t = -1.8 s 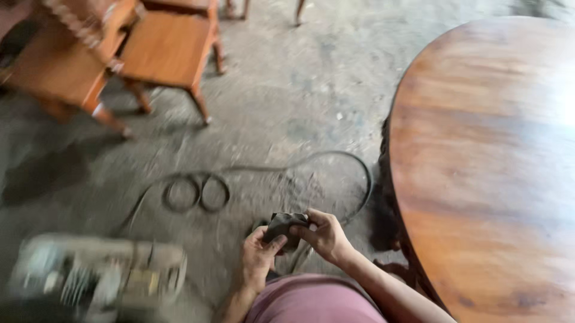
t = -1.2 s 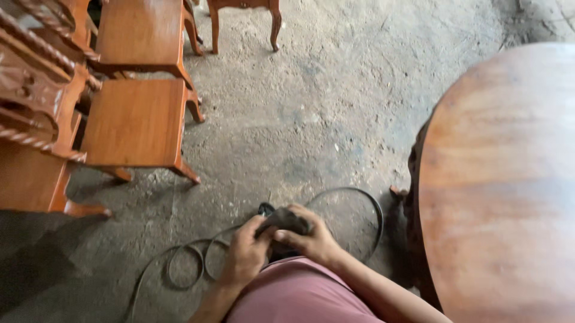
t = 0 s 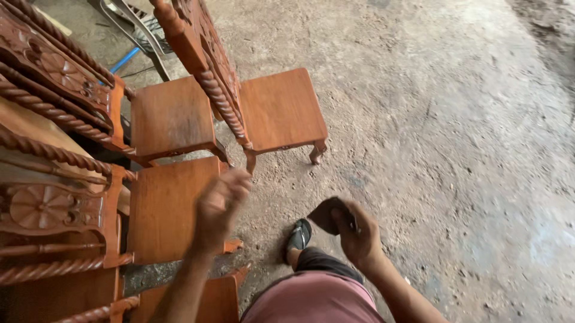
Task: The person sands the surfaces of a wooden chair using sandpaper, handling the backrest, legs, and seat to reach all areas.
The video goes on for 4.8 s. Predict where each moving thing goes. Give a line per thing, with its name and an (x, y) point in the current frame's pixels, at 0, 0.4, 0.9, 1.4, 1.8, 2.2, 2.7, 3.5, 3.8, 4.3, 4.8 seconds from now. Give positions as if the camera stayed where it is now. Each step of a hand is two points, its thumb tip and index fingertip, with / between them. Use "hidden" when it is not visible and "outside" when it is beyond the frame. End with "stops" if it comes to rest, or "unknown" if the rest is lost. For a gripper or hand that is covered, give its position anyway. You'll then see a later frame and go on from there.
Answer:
folded grey sandpaper: (332, 215) (306, 131) (307, 109) (316, 81) (320, 111) (340, 133) (375, 132) (396, 46) (413, 27) outside (496, 1)
carved wooden chair: (247, 103) (247, 103) (308, 92) (291, 70) (293, 36) (331, 46) (417, 44) (487, 20) outside outside outside
left hand: (240, 196)/(246, 184) (193, 47)/(189, 46) (284, 55)/(291, 54) (284, 30)/(302, 34) outside outside/(375, 2) outside outside outside outside outside
right hand: (335, 215)/(334, 203) (311, 128)/(307, 119) (307, 106)/(315, 98) (304, 71)/(318, 71) (318, 103)/(336, 106) (339, 121)/(352, 133) (374, 113)/(394, 137) (391, 48)/(406, 45) (418, 21)/(419, 35) outside outside/(484, 12)

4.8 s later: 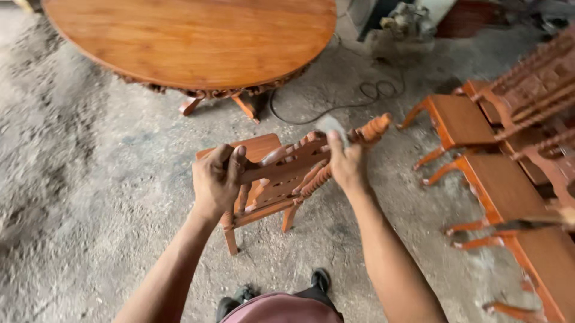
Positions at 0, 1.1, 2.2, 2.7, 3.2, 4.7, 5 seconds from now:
folded grey sandpaper: (331, 128) (305, 137) (271, 157) (261, 175) (296, 147) (277, 205) (273, 237)
carved wooden chair: (270, 179) (253, 193) (254, 200) (252, 205) (259, 198) (278, 185) (278, 185)
left hand: (241, 149)/(237, 165) (239, 158)/(233, 172) (248, 193)/(228, 167) (245, 196)/(228, 166) (243, 195)/(228, 167) (231, 189)/(239, 182) (254, 225)/(264, 225)
right hand: (335, 138)/(329, 140) (306, 148)/(307, 140) (269, 170)/(263, 162) (261, 177)/(257, 166) (290, 164)/(280, 155) (267, 208)/(275, 197) (266, 245)/(271, 229)

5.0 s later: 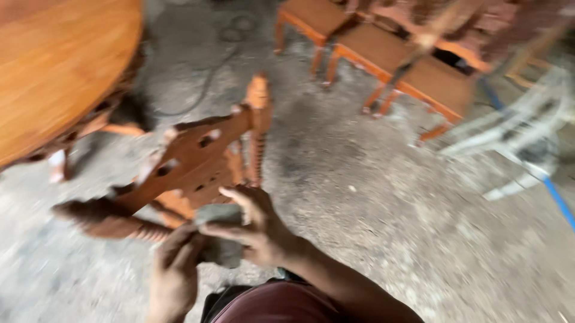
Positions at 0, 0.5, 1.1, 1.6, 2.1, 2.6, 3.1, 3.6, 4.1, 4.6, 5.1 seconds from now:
folded grey sandpaper: (220, 233) (220, 247) (241, 128) (235, 132) (214, 133) (228, 150) (229, 149) (228, 123) (261, 117) (254, 110) (311, 108)
carved wooden chair: (193, 179) (193, 179) (202, 195) (193, 201) (193, 200) (194, 193) (194, 191) (192, 193) (188, 191) (194, 189) (185, 195)
left hand: (196, 238)/(207, 229) (197, 251)/(206, 233) (151, 111)/(143, 111) (145, 110)/(142, 104) (150, 113)/(142, 110) (162, 114)/(148, 109) (165, 114)/(151, 109) (172, 120)/(158, 117) (170, 118)/(158, 116) (173, 123)/(161, 120) (168, 124)/(159, 124)
right hand: (218, 245)/(206, 231) (218, 269)/(201, 238) (240, 130)/(244, 135) (236, 131)/(237, 145) (213, 133)/(221, 143) (226, 152)/(223, 152) (224, 146)/(222, 146) (221, 127)/(231, 121) (254, 123)/(260, 127) (254, 120)/(265, 138) (302, 112)/(311, 117)

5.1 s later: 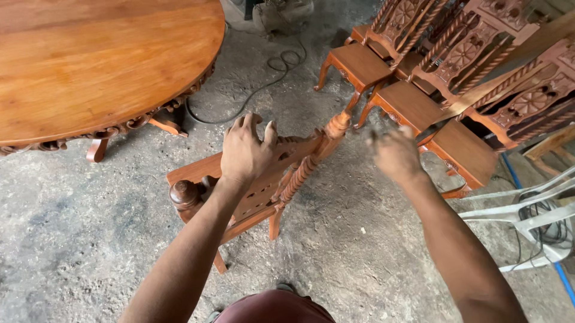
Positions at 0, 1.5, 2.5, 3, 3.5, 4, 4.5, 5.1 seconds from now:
folded grey sandpaper: (374, 141) (349, 124) (356, 122) (356, 121) (312, 136) (242, 238) (125, 243) (184, 234)
carved wooden chair: (256, 187) (247, 189) (256, 194) (252, 195) (258, 206) (237, 237) (237, 237) (243, 234)
left hand: (271, 123)/(258, 122) (268, 124)/(254, 119) (267, 126)/(252, 122) (270, 132)/(254, 127) (267, 134)/(258, 134) (248, 269)/(233, 241) (145, 250)/(151, 228) (184, 232)/(172, 204)
right hand: (366, 142)/(371, 149) (349, 138)/(345, 121) (347, 123)/(346, 132) (356, 127)/(354, 114) (312, 136)/(311, 123) (246, 228)/(235, 224) (257, 195)/(258, 199) (237, 154)/(255, 158)

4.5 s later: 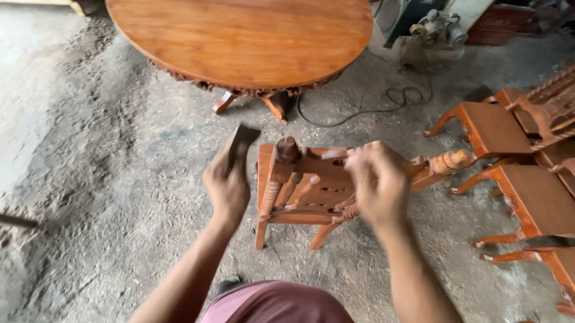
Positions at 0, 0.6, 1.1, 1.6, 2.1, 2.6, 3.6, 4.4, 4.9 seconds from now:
folded grey sandpaper: (241, 145) (281, 159) (305, 157) (260, 119) (268, 154) (249, 171) (280, 130) (265, 140) (276, 165)
carved wooden chair: (314, 187) (321, 182) (328, 181) (306, 176) (280, 169) (271, 168) (304, 176) (319, 187) (323, 190)
left hand: (251, 155)/(258, 146) (281, 157)/(283, 134) (293, 158)/(323, 149) (267, 112)/(271, 112) (261, 173)/(263, 150) (251, 177)/(252, 159) (270, 135)/(280, 140) (281, 158)/(272, 139) (286, 165)/(284, 167)
right hand: (348, 156)/(345, 162) (341, 126)/(352, 137) (346, 126)/(354, 133) (343, 126)/(351, 135) (338, 128)/(347, 131) (341, 127)/(349, 129) (344, 122)/(348, 126) (329, 122)/(332, 125) (333, 123)/(336, 127)

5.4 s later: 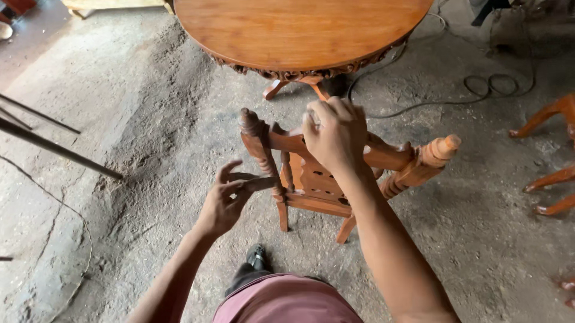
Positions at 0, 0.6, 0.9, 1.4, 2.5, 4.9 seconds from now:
folded grey sandpaper: (253, 184) (286, 203) (247, 150) (297, 172) (303, 177) (283, 202)
carved wooden chair: (314, 178) (324, 169) (324, 169) (319, 156) (320, 182) (293, 189)
left hand: (257, 189)/(262, 183) (286, 214)/(291, 194) (257, 161)/(266, 143) (301, 179)/(305, 160) (296, 186)/(302, 174) (282, 208)/(285, 199)
right hand: (310, 117)/(316, 112) (287, 212)/(293, 208) (302, 155)/(315, 154) (356, 122)/(363, 137) (335, 182)/(335, 172) (306, 163)/(308, 154)

